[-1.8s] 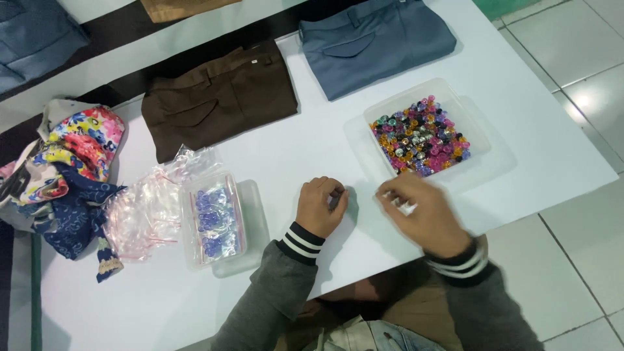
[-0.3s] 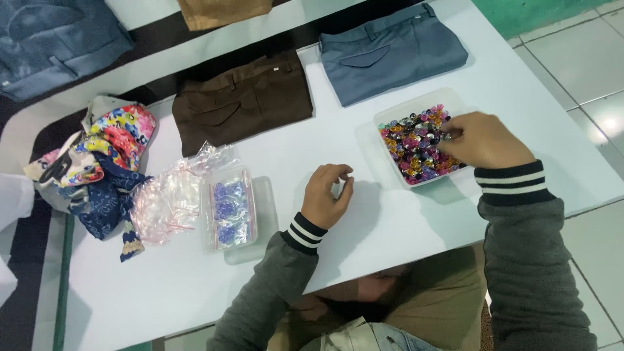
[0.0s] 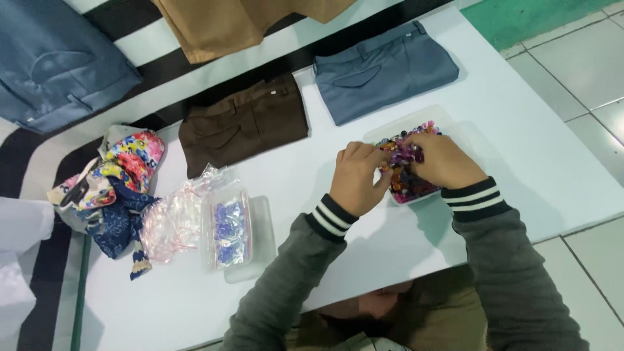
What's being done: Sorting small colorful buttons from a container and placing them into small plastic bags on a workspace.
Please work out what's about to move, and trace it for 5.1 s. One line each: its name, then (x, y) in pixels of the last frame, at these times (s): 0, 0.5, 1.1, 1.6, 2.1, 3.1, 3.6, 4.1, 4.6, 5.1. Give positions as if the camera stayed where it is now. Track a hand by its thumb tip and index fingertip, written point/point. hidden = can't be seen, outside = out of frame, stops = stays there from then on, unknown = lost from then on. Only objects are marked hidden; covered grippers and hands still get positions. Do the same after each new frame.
left hand: (385, 173)/(385, 160) (391, 162)/(393, 152) (389, 161)/(398, 150) (392, 161)/(395, 164) (389, 155)/(394, 138) (390, 156)/(393, 155) (415, 163)/(417, 166) (402, 159)/(401, 165) (404, 169)/(407, 170) (411, 158)/(412, 162)
right hand: (412, 165)/(406, 146) (442, 122)/(435, 114) (426, 152)/(417, 136) (420, 152)/(409, 138) (401, 155)/(394, 137) (439, 146)/(427, 116) (457, 129)/(442, 107) (413, 175)/(407, 141) (460, 135)/(445, 118) (459, 134)/(439, 125)

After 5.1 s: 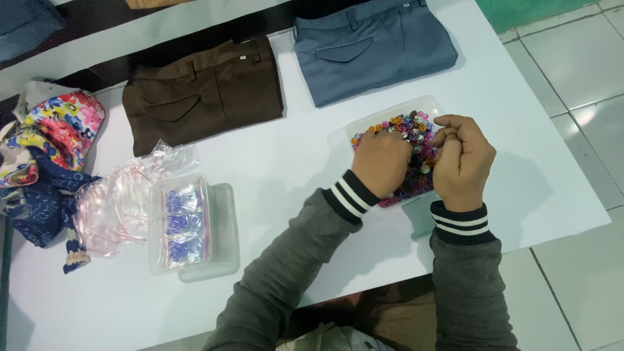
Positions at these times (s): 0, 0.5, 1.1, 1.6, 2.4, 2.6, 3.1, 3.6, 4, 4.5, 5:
left hand: (396, 154)/(397, 158) (371, 141)/(374, 139) (375, 145)/(377, 142) (382, 146)/(385, 138) (378, 146)/(383, 138) (379, 145)/(384, 139) (382, 142)/(387, 135) (382, 141)/(385, 132) (387, 148)/(390, 138) (383, 154)/(387, 145) (393, 147)/(400, 135)
right hand: (455, 136)/(434, 123) (408, 157)/(400, 142) (407, 153)/(396, 139) (401, 157)/(396, 131) (406, 150)/(398, 139) (416, 143)/(408, 127) (409, 149)/(404, 142) (401, 155)/(399, 141) (422, 137)/(418, 134) (410, 154)/(407, 146) (402, 157)/(396, 144)

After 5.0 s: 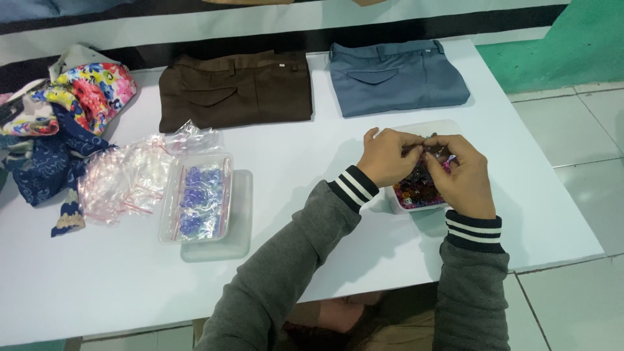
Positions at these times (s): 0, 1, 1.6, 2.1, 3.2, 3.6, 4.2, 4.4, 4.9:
left hand: (420, 147)/(424, 139) (338, 167)/(340, 162) (301, 172)/(304, 167) (303, 169)/(304, 162) (311, 187)/(315, 195) (327, 178)/(340, 186) (428, 128)/(433, 120) (436, 124)/(433, 121) (408, 133)/(409, 132)
right hand: (427, 156)/(424, 143) (435, 146)/(435, 140) (313, 161)/(312, 157) (311, 163)/(309, 160) (333, 179)/(348, 194) (432, 145)/(428, 148) (444, 135)/(456, 94) (440, 135)/(448, 96) (429, 149)/(423, 137)

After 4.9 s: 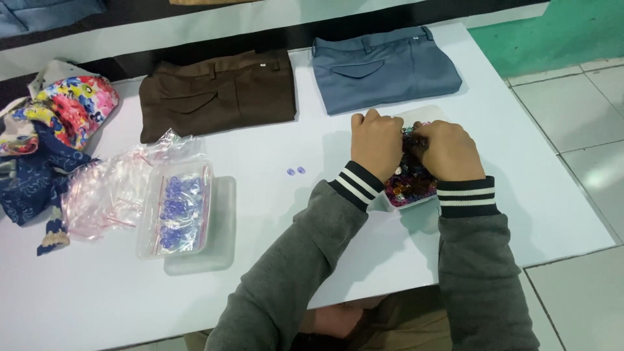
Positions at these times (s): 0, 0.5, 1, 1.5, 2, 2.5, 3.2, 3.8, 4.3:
left hand: (395, 132)/(396, 131) (390, 139)/(396, 136) (397, 136)/(403, 124) (397, 133)/(403, 117) (384, 161)/(388, 164) (380, 158)/(382, 162) (384, 155)/(389, 151) (396, 128)/(402, 107) (305, 180)/(302, 179)
right hand: (420, 148)/(413, 135) (422, 144)/(410, 132) (419, 134)/(409, 125) (416, 131)/(413, 122) (410, 169)/(406, 151) (418, 154)/(410, 142) (418, 142)/(414, 134) (413, 131)/(408, 118) (411, 118)/(413, 113)

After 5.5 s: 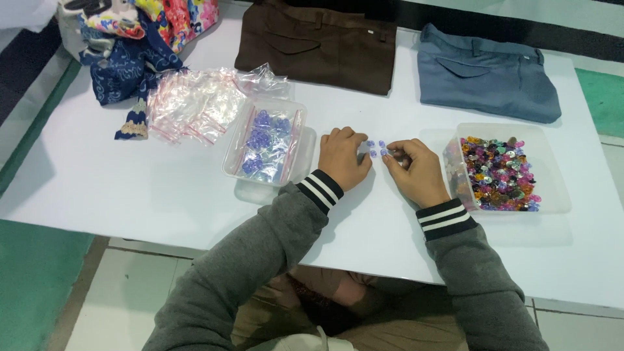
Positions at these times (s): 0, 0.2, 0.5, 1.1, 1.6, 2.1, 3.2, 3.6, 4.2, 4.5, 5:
left hand: (366, 156)/(365, 141) (367, 157)/(365, 145) (367, 156)/(367, 146) (371, 163)/(365, 178) (411, 170)/(421, 167) (491, 153)/(496, 151) (496, 149)/(504, 151) (507, 139)/(505, 137) (369, 168)/(369, 163) (367, 170)/(370, 165) (381, 166)/(387, 162)
right hand: (385, 156)/(388, 150) (386, 156)/(388, 151) (387, 157)/(387, 152) (399, 177)/(412, 194) (488, 169)/(494, 161) (521, 173)/(511, 170) (527, 169)/(521, 157) (536, 141)/(548, 145) (387, 160)/(390, 159) (383, 163)/(388, 160) (463, 145)/(464, 149)

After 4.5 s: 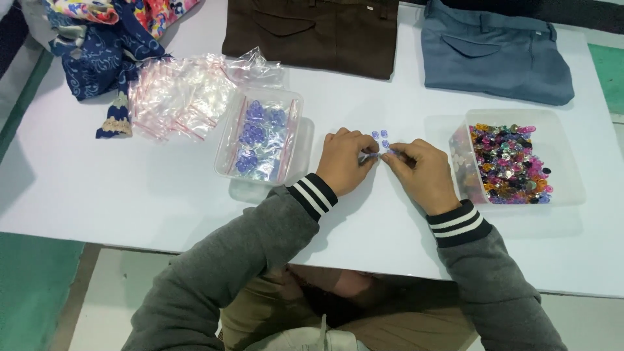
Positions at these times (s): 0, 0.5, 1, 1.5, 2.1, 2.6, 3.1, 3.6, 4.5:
left hand: (372, 161)/(375, 155) (387, 157)/(394, 153) (503, 140)/(502, 151) (532, 128)/(525, 142) (480, 148)/(480, 158) (479, 151)/(480, 153) (477, 140)/(479, 145) (473, 146)/(477, 152) (489, 140)/(495, 139)
right hand: (389, 153)/(393, 149) (478, 133)/(480, 138) (529, 156)/(517, 152) (544, 142)/(533, 123) (523, 164)/(511, 159) (523, 156)/(516, 148) (504, 163)/(498, 152) (510, 169)/(503, 153) (521, 164)/(509, 154)

